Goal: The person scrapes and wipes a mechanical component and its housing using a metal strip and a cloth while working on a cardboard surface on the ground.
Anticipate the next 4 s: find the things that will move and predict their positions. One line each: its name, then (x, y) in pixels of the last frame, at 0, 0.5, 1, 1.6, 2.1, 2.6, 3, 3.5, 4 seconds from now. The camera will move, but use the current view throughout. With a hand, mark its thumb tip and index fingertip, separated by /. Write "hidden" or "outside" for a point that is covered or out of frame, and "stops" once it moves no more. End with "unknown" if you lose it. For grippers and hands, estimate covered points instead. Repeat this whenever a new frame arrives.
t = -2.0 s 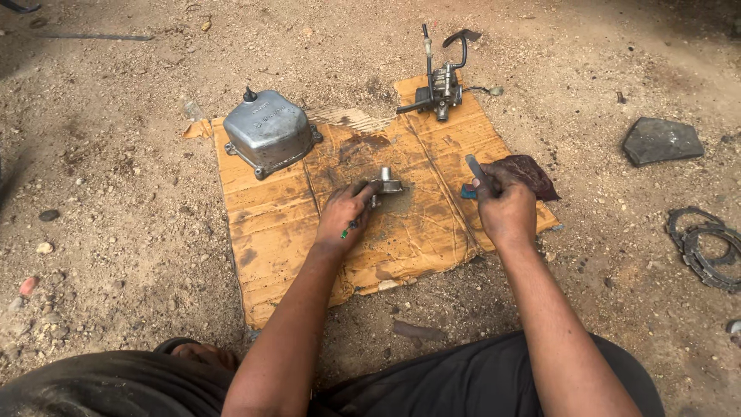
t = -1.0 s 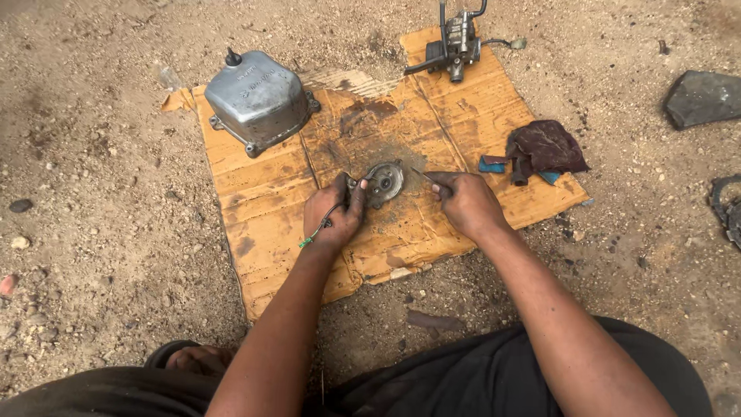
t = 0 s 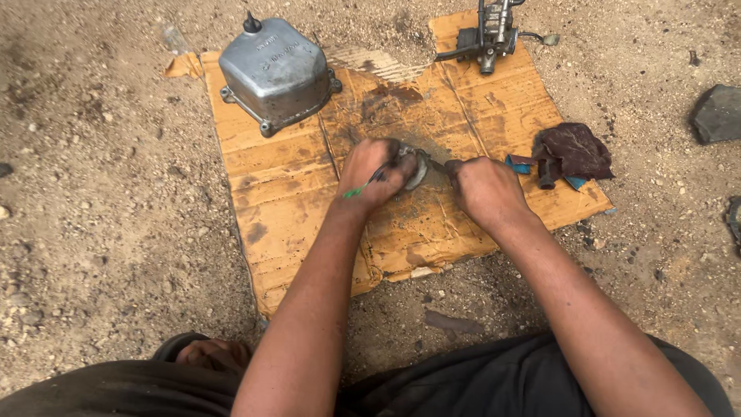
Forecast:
small metal engine housing with green-tipped wire: (408, 166) (423, 151) (427, 152) (426, 148) (427, 152) (332, 146) (289, 158) stops
flat metal saw blade strip: (442, 168) (443, 166) hidden hidden hidden (466, 161) (437, 187) (434, 210) (434, 210)
dark maroon cloth: (573, 151) (573, 151) (573, 151) (573, 151) (573, 151) (573, 151) (573, 151) (582, 145) (538, 110)
left hand: (414, 160)/(397, 166) (429, 155)/(438, 148) (433, 152)/(436, 152) (435, 152)/(435, 154) (432, 154)/(431, 156) (314, 116)/(325, 121) (268, 133)/(281, 135) (271, 133)/(285, 129) (273, 130)/(287, 127)
right hand: (467, 186)/(455, 182) (463, 185)/(459, 190) (467, 193)/(459, 204) (473, 186)/(464, 199) (459, 196)/(460, 201) (477, 171)/(473, 171) (437, 191)/(435, 187) (513, 142)/(529, 115) (538, 113)/(539, 94)

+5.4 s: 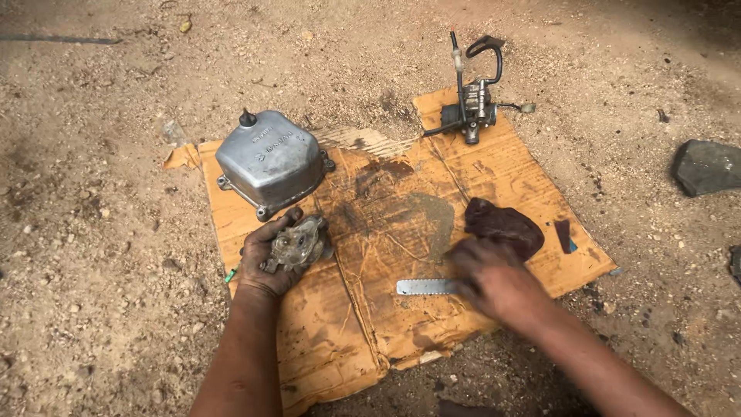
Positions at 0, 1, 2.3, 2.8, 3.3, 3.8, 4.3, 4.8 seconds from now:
flat metal saw blade strip: (438, 287) (417, 348) stops
dark maroon cloth: (505, 228) (437, 228) (356, 229) (412, 251) (445, 202) (456, 197) (448, 189) (477, 163)
right hand: (459, 287)/(450, 254) (446, 261)/(440, 233) (365, 251)/(340, 235) (415, 258)/(397, 249) (446, 201)/(439, 195) (460, 183)/(468, 182) (452, 177)/(444, 167) (497, 145)/(488, 130)

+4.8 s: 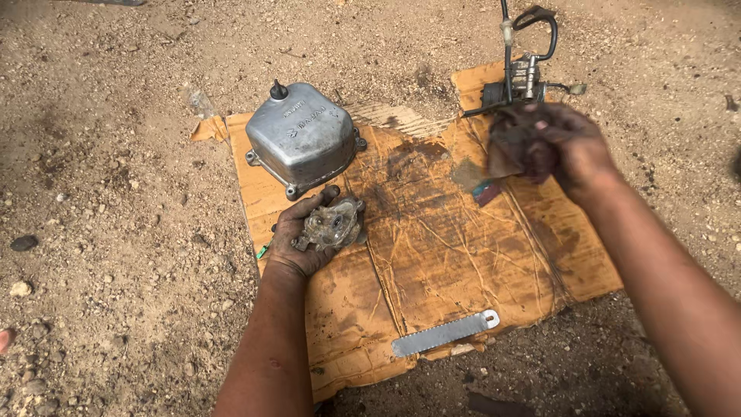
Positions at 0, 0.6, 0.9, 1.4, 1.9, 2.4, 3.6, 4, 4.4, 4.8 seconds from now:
small metal engine housing with green-tipped wire: (331, 224) (338, 225) (329, 218) (329, 222) (328, 224) (377, 212) (447, 218) (474, 239) (449, 255) (452, 239)
flat metal saw blade strip: (446, 334) (446, 334) (446, 334) (446, 334) (446, 334) (443, 346) (458, 314) (539, 228) (523, 239) (503, 248)
dark maroon cloth: (519, 145) (583, 197) (618, 225) (679, 275) (646, 290) stops
left hand: (317, 193)/(334, 191) (323, 197)/(340, 195) (318, 195)/(334, 192) (314, 193)/(332, 192) (313, 194)/(332, 192) (353, 185)/(361, 184) (434, 206)/(434, 163) (463, 229)/(471, 177) (413, 256)/(434, 251) (411, 215)/(449, 225)
right hand: (545, 126)/(536, 109) (727, 178)/(701, 138) (720, 201)/(698, 159) (653, 259)/(641, 229) (514, 208)/(506, 192) (447, 341)/(437, 310) (463, 316)/(466, 315) (538, 231)/(540, 234) (538, 225)/(501, 218) (492, 238)/(478, 224)

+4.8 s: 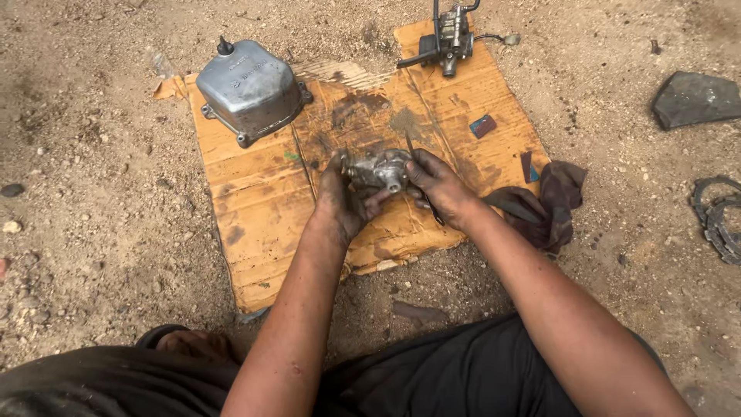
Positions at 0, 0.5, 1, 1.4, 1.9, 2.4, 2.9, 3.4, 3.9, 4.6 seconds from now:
small metal engine housing with green-tipped wire: (377, 171) (348, 155) (349, 161) stops
flat metal saw blade strip: (421, 177) (416, 167) (395, 169) (383, 166) (403, 187) (390, 162) (387, 166) (407, 139) (382, 168) (395, 156)
left hand: (336, 150)/(376, 160) (351, 140)/(334, 135) (349, 138)/(334, 145) (350, 141)/(330, 160) (351, 139)/(329, 155) (349, 139)/(330, 157) (350, 139)/(329, 157) (350, 138)/(327, 146) (349, 139)/(329, 155) (351, 140)/(329, 158)
right hand: (409, 167)/(404, 161) (398, 180)/(415, 164) (393, 176)/(405, 180) (381, 170)/(396, 182) (399, 163)/(402, 180) (392, 169)/(402, 168) (387, 174)/(394, 175) (407, 150)/(409, 163) (391, 174)/(396, 180) (399, 166)/(399, 167)

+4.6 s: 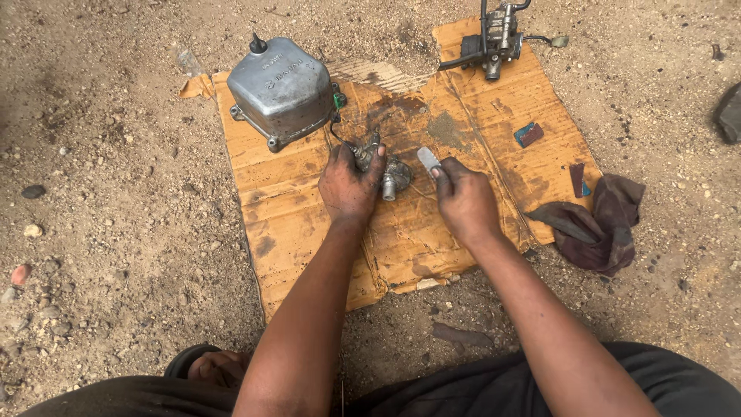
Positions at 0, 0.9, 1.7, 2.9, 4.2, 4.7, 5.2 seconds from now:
small metal engine housing with green-tipped wire: (384, 169) (399, 171) (404, 170) (402, 169) (393, 172) (413, 171) (420, 168)
flat metal saw blade strip: (432, 164) (454, 166) (440, 171) (432, 170) (449, 175) (453, 172) (467, 167)
left hand: (383, 148)/(358, 166) (379, 157)/(371, 166) (380, 158)/(371, 165) (380, 157)/(371, 165) (387, 164)/(381, 165) (403, 187)/(411, 161) (410, 208)/(408, 153)
right hand: (437, 176)/(435, 176) (441, 175)/(444, 162) (437, 180)/(439, 172) (426, 182)/(441, 175) (445, 188)/(456, 176) (451, 187)/(453, 162) (469, 171)/(467, 165)

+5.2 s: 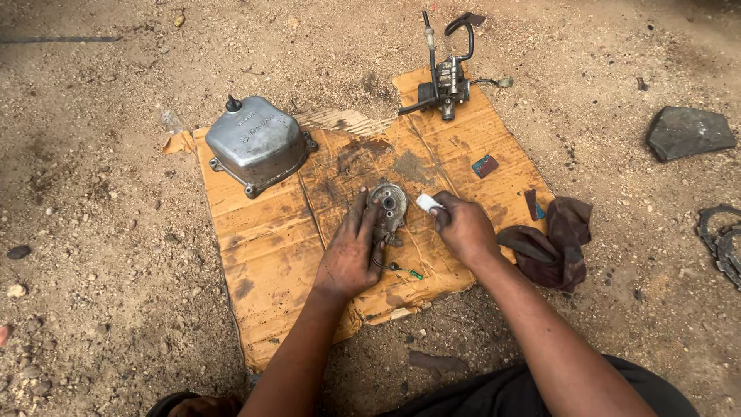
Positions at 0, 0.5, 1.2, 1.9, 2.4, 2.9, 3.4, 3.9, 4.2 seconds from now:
flat metal saw blade strip: (433, 207) (410, 218) (411, 216) (409, 215) (410, 238) (405, 235) (404, 233) (394, 233) (396, 235)
left hand: (381, 249)/(376, 197) (388, 249)/(371, 204) (378, 236)/(359, 195) (378, 235)/(357, 195) (381, 242)/(367, 194) (386, 247)/(371, 191) (384, 246)/(364, 197) stops
right hand: (435, 211)/(433, 206) (415, 223)/(411, 216) (418, 219)/(412, 217) (417, 224)/(419, 221) (410, 237)/(405, 231) (405, 233)/(400, 230) (402, 232)/(397, 223) (409, 243)/(398, 232) (410, 251)/(401, 237)

